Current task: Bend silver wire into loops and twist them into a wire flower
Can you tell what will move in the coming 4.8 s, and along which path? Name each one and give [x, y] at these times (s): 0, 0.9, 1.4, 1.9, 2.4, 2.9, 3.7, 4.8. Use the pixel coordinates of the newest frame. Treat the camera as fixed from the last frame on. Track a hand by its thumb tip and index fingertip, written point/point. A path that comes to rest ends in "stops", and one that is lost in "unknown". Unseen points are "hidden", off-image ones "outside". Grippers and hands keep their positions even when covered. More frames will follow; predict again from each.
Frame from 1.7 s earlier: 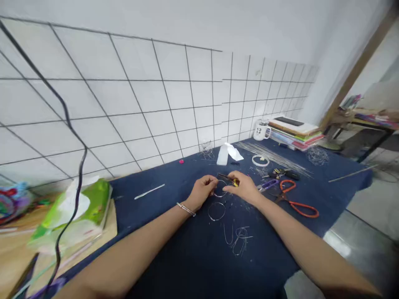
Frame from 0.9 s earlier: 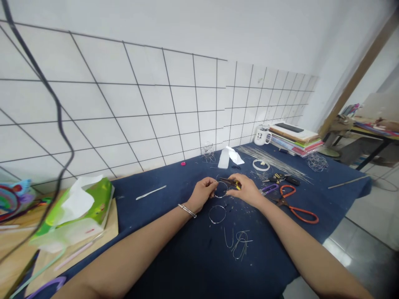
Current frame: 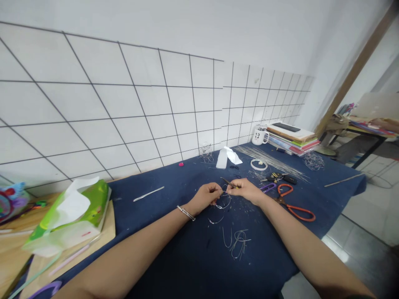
yellow-and-black handled pliers: [230, 184] [230, 184] [229, 184] [228, 183] [229, 184] [234, 184] [236, 189] [236, 188]
right hand: [230, 192]/[229, 193] [228, 192]/[228, 192] [228, 192]/[227, 192] [226, 191]/[226, 192] [225, 191]/[225, 191] [232, 187]/[232, 187] [237, 193]/[236, 192] [237, 190]/[238, 190]

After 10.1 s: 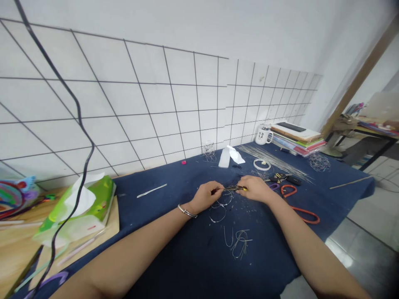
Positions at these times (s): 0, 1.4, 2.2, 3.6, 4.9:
left hand: [221, 190]/[224, 191] [226, 196]/[226, 200] [226, 193]/[225, 197] [221, 184]/[222, 184] [222, 187]/[223, 190]
right hand: [239, 191]/[241, 191] [229, 193]/[231, 192] [230, 190]/[230, 191] [238, 185]/[239, 185] [234, 190]/[236, 190]

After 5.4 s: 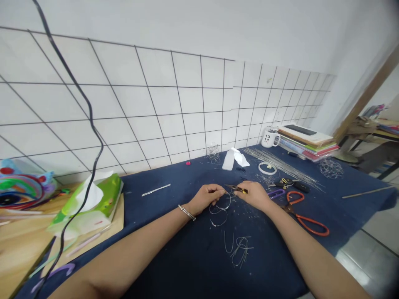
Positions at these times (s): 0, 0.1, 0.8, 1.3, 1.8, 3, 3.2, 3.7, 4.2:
yellow-and-black handled pliers: [240, 189] [241, 189] [238, 190] [234, 195] [240, 192] [236, 196] stops
left hand: [224, 191]/[226, 194] [224, 190]/[226, 195] [225, 190]/[228, 191] [219, 184]/[223, 187] [217, 183]/[221, 184] [219, 185]/[223, 183] stops
right hand: [237, 192]/[239, 194] [237, 191]/[240, 193] [233, 195]/[235, 197] [231, 200]/[235, 202] [237, 196]/[240, 197] [234, 199]/[238, 201] [234, 199]/[238, 200] [234, 198]/[240, 201] [234, 200]/[240, 203]

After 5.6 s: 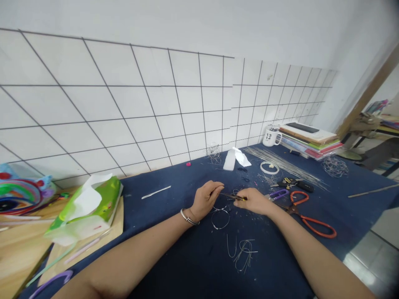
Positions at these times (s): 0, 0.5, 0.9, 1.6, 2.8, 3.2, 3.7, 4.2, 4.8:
yellow-and-black handled pliers: [238, 198] [238, 197] [238, 197] [238, 198] [238, 191] [237, 205] [244, 191] [249, 185] [236, 185]
looped silver wire flower piece: [219, 200] [220, 200] [220, 200] [220, 201] [204, 196] [205, 202] [206, 203] [211, 204] [211, 204]
left hand: [221, 189]/[225, 185] [221, 189]/[225, 186] [221, 189]/[224, 186] [221, 189]/[225, 186] [208, 182]/[209, 184] [209, 186]/[209, 188] [211, 188]/[211, 190] [213, 193]/[214, 193] [214, 192]/[215, 189]
right hand: [236, 204]/[243, 206] [237, 204]/[243, 206] [237, 204]/[245, 206] [236, 204]/[244, 206] [237, 196]/[235, 193] [236, 213]/[237, 207] [240, 195]/[242, 194] [247, 192]/[249, 192] [240, 192]/[240, 190]

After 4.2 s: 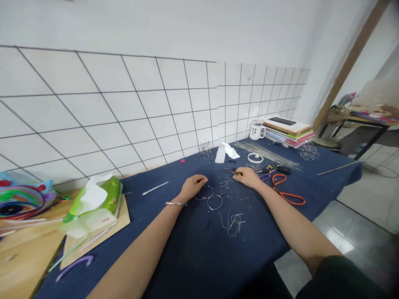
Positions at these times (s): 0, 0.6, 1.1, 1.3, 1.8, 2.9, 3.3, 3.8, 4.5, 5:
yellow-and-black handled pliers: [236, 173] [226, 174] [221, 166] [220, 166] [220, 172] [228, 171] [215, 127] [204, 113] [204, 122] [211, 115]
short thin silver wire strand: hidden hidden hidden hidden hidden [204, 163] [208, 133] [199, 123] [201, 129] [206, 126]
left hand: [206, 181]/[207, 182] [207, 181]/[208, 179] [210, 174]/[212, 171] [214, 176]/[217, 174] [214, 178]/[213, 180] [204, 163]/[203, 164] [203, 134]/[207, 134] [194, 126]/[198, 126] [200, 133]/[199, 130] [205, 133]/[205, 130]
right hand: [235, 178]/[237, 178] [230, 179]/[230, 178] [221, 169]/[220, 167] [222, 168]/[220, 168] [218, 173]/[218, 172] [227, 177]/[227, 177] [212, 130]/[214, 136] [202, 119]/[205, 122] [202, 127]/[207, 127] [206, 122]/[211, 121]

